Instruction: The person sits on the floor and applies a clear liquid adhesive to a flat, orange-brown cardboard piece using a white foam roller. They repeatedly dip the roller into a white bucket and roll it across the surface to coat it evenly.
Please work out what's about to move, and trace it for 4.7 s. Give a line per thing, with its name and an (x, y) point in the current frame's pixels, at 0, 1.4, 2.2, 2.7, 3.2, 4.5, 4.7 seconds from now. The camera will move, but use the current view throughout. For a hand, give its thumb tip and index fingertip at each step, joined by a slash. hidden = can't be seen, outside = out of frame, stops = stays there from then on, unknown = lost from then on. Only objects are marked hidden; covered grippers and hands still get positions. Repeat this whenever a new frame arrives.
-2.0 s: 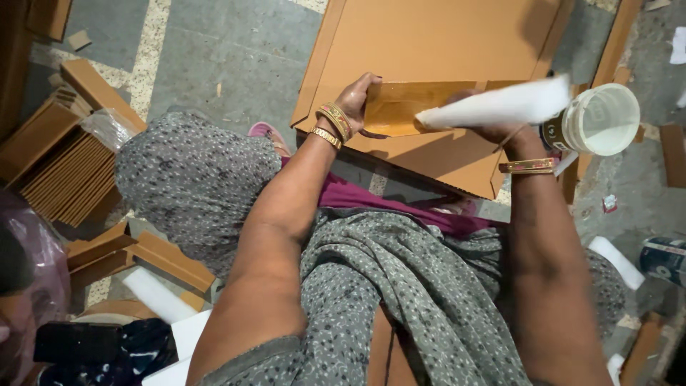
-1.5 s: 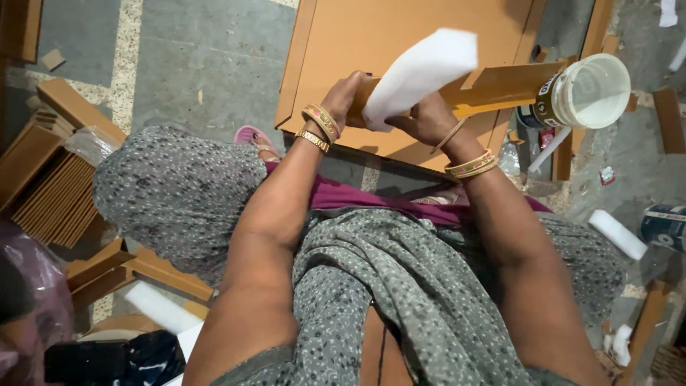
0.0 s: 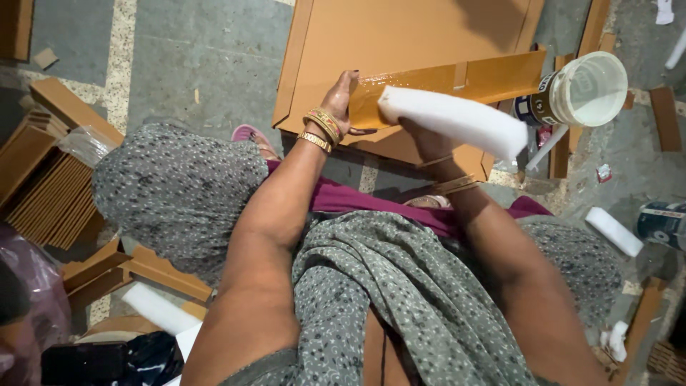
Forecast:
left hand: (354, 70)/(369, 80) (357, 77)/(366, 84) (349, 74)/(360, 80) (339, 76)/(358, 86) (348, 79)/(363, 88) (334, 65)/(354, 70) (320, 52)/(334, 57)
right hand: (400, 121)/(405, 108) (463, 97)/(484, 82) (418, 83)/(436, 92) (435, 81)/(444, 78) (450, 90)/(468, 82) (373, 117)/(365, 106) (389, 99)/(388, 93)

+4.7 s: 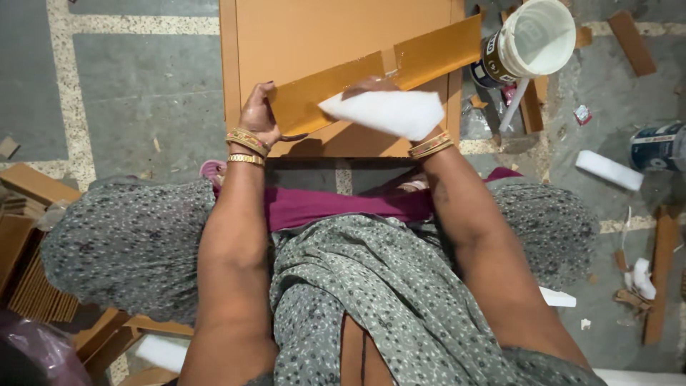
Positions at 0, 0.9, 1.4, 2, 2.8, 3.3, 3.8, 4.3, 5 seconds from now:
left hand: (270, 80)/(286, 81) (238, 68)/(260, 64) (196, 72)/(210, 50) (201, 64)/(210, 47) (203, 71)/(234, 33) (190, 71)/(219, 28) (175, 72)/(216, 20) (155, 73)/(194, 17) (114, 78)/(149, 8)
right hand: (334, 114)/(336, 107) (362, 95)/(358, 87) (308, 113)/(308, 98) (373, 126)/(374, 111) (358, 116)/(361, 98) (375, 107)/(379, 86) (361, 106)/(365, 78) (255, 74)/(263, 36) (404, 109)/(416, 84)

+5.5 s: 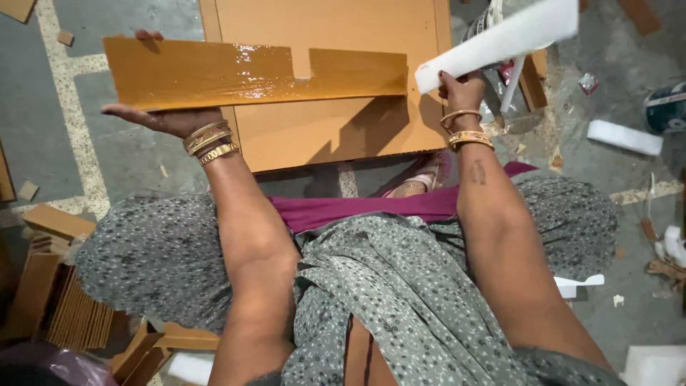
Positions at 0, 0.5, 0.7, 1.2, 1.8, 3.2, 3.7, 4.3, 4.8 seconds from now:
left hand: (106, 111)/(120, 40) (118, 108)/(142, 40) (119, 106)/(144, 40) (123, 104)/(141, 33) (136, 95)/(154, 40) (134, 93)/(150, 46) (141, 93)/(155, 49) (137, 84)/(153, 39) (146, 82)/(153, 62)
right hand: (442, 74)/(452, 69) (427, 72)/(436, 69) (415, 69)/(423, 68) (361, 78)/(367, 73) (391, 126)/(394, 115) (419, 103)/(421, 83) (396, 109)/(400, 88) (432, 95)/(437, 94) (445, 87)/(453, 86)

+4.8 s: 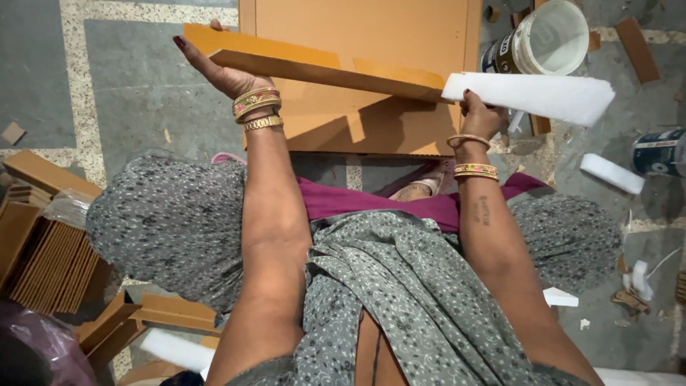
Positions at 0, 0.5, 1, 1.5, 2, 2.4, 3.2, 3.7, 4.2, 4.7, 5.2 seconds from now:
left hand: (182, 46)/(186, 28) (187, 51)/(202, 22) (188, 58)/(209, 20) (206, 65)/(212, 32) (206, 66)/(216, 30) (205, 62)/(221, 21) (211, 65)/(232, 23) (188, 59)/(218, 8) (114, 91)/(147, 58) (115, 75)/(138, 56) (91, 95)/(101, 69)
right hand: (469, 90)/(476, 90) (475, 80)/(485, 76) (438, 96)/(448, 90) (393, 101)/(401, 86) (416, 67)/(421, 54) (405, 54)/(418, 34) (373, 46)/(384, 22) (626, 77)/(648, 53) (595, 221)/(615, 223) (559, 221)/(578, 226) (583, 207)/(590, 209)

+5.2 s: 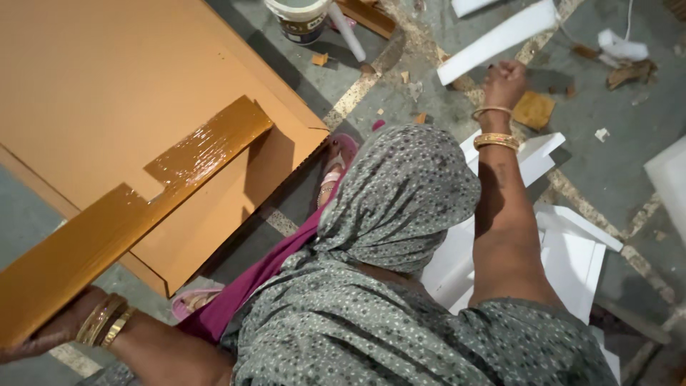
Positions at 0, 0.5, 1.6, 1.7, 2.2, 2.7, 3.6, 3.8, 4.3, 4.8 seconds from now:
left hand: (5, 327)/outside outside (113, 229)/(135, 214) (126, 223)/(149, 214) (134, 191)/(117, 198) (159, 167)/(136, 162) (168, 160)/(144, 135) (159, 155)/(134, 137) (172, 153)/(137, 133) (177, 136)/(148, 117)
right hand: (495, 64)/(503, 61) (288, 30)/outside (200, 190)/(141, 165) (202, 183)/(152, 164) (208, 169)/(182, 129) (180, 162)/(169, 123) (191, 156)/(179, 134) (184, 150)/(170, 133) (168, 159)/(154, 144) (176, 140)/(164, 121)

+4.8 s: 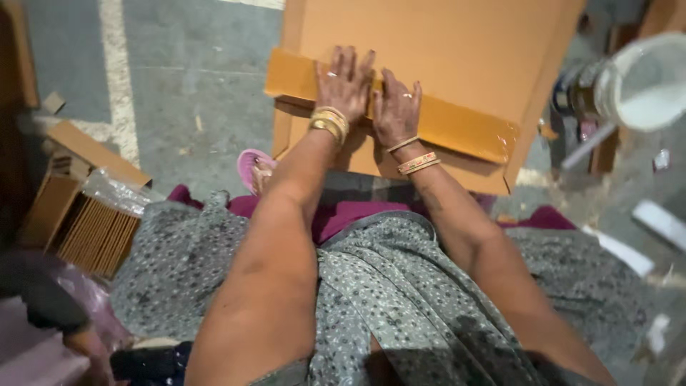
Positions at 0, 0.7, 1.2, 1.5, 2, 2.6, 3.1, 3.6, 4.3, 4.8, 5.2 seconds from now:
left hand: (368, 84)/(371, 48) (365, 95)/(370, 60) (397, 97)/(405, 63) (395, 113)/(405, 79) (388, 109)/(397, 77) (393, 117)/(404, 84) (396, 115)/(403, 82) (403, 100)/(404, 74) (415, 116)/(405, 81) (406, 133)/(404, 93) (411, 118)/(408, 79)
right hand: (376, 93)/(385, 69) (402, 104)/(427, 75) (450, 100)/(473, 77) (432, 110)/(461, 82) (483, 120)/(506, 100) (464, 123)/(495, 104) (403, 108)/(424, 81) (412, 89)/(429, 64) (455, 116)/(478, 101) (456, 127)/(469, 118) (458, 118)/(472, 98)

